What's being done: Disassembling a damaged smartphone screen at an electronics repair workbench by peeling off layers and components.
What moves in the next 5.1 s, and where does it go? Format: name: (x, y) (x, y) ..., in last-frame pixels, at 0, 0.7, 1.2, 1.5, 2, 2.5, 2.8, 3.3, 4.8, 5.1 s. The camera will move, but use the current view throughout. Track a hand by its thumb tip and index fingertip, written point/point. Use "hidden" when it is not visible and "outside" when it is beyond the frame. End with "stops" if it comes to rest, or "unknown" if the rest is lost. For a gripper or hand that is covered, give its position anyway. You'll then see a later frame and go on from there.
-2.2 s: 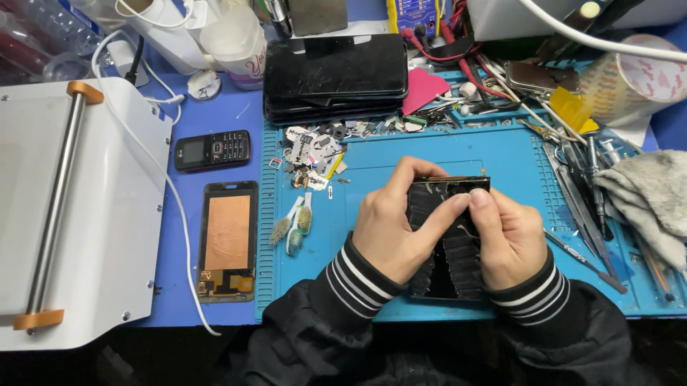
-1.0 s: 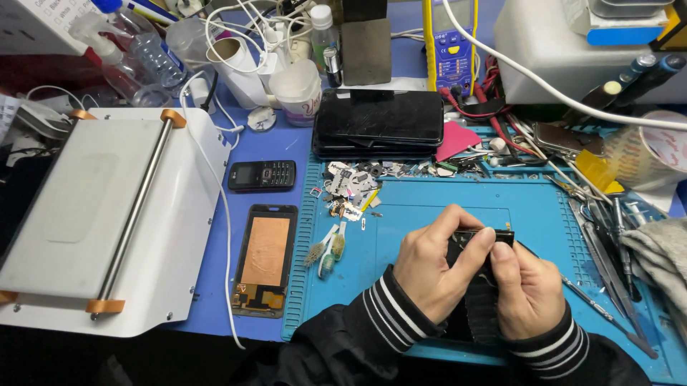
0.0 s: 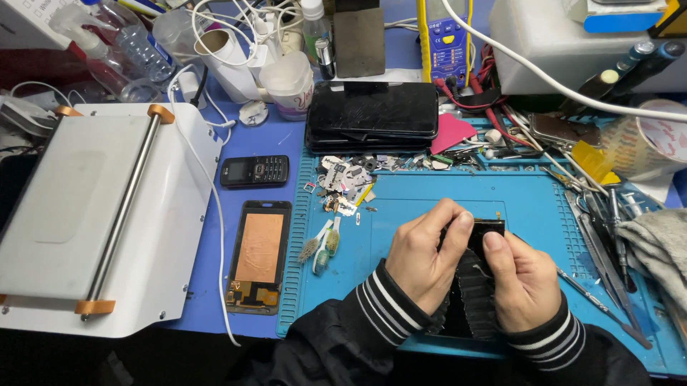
damaged black smartphone screen with wrinkled strips: (470, 279) (467, 268) (524, 225) (523, 228) (473, 193) (446, 204) (422, 198) (446, 208) stops
left hand: (467, 218)/(467, 228) (465, 225)/(460, 205) (463, 226)/(452, 220) (486, 246)/(472, 251) (449, 201)/(450, 209) (402, 185)/(493, 209) (380, 186)/(461, 206) (418, 202)/(472, 229) (417, 203)/(473, 214) (417, 199)/(470, 197)
right hand: (490, 243)/(469, 231) (499, 238)/(474, 227) (530, 224)/(596, 185) (532, 224)/(612, 162) (491, 243)/(492, 223) (482, 241)/(470, 228) (490, 237)/(479, 261) (458, 272)/(452, 237) (449, 274)/(431, 277) (462, 264)/(431, 255)

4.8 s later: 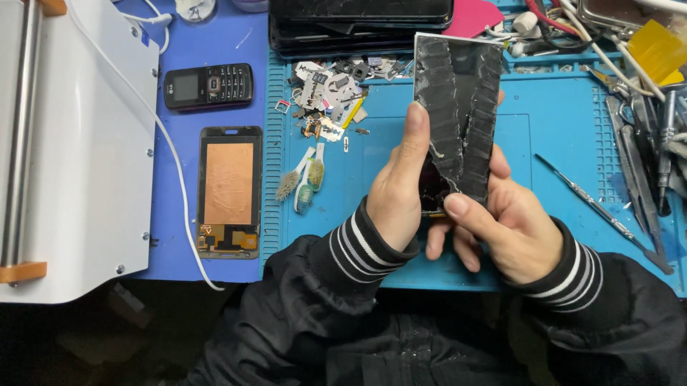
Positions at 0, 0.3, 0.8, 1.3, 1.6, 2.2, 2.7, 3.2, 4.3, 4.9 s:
left hand: (418, 111)/(497, 122) (418, 104)/(495, 98) (414, 95)/(506, 82) (408, 94)/(505, 83) (407, 93)/(503, 77) (414, 100)/(503, 78) (417, 104)/(508, 74) (413, 110)/(513, 80) (410, 105)/(519, 79) (400, 102)/(497, 83)
right hand: (456, 202)/(433, 203) (473, 190)/(434, 177) (466, 191)/(442, 168) (459, 193)/(434, 188) (476, 183)/(437, 173) (457, 187)/(447, 198) (462, 193)/(449, 201) (467, 189)/(449, 193) (483, 190)/(453, 189) (458, 188)/(446, 196)

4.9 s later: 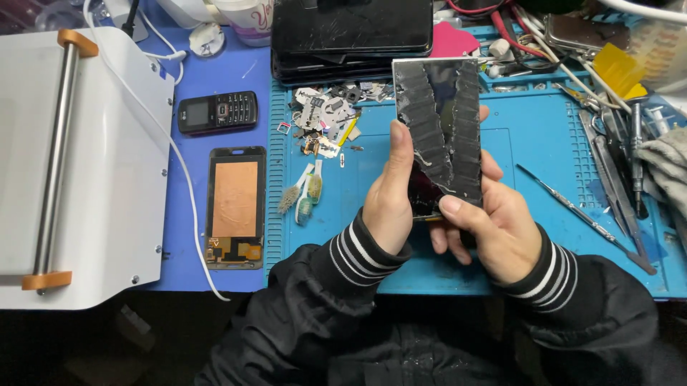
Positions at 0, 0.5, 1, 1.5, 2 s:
left hand: (390, 125)/(476, 107) (390, 123)/(482, 107) (391, 117)/(483, 104) (388, 120)/(491, 107) (391, 121)/(489, 106)

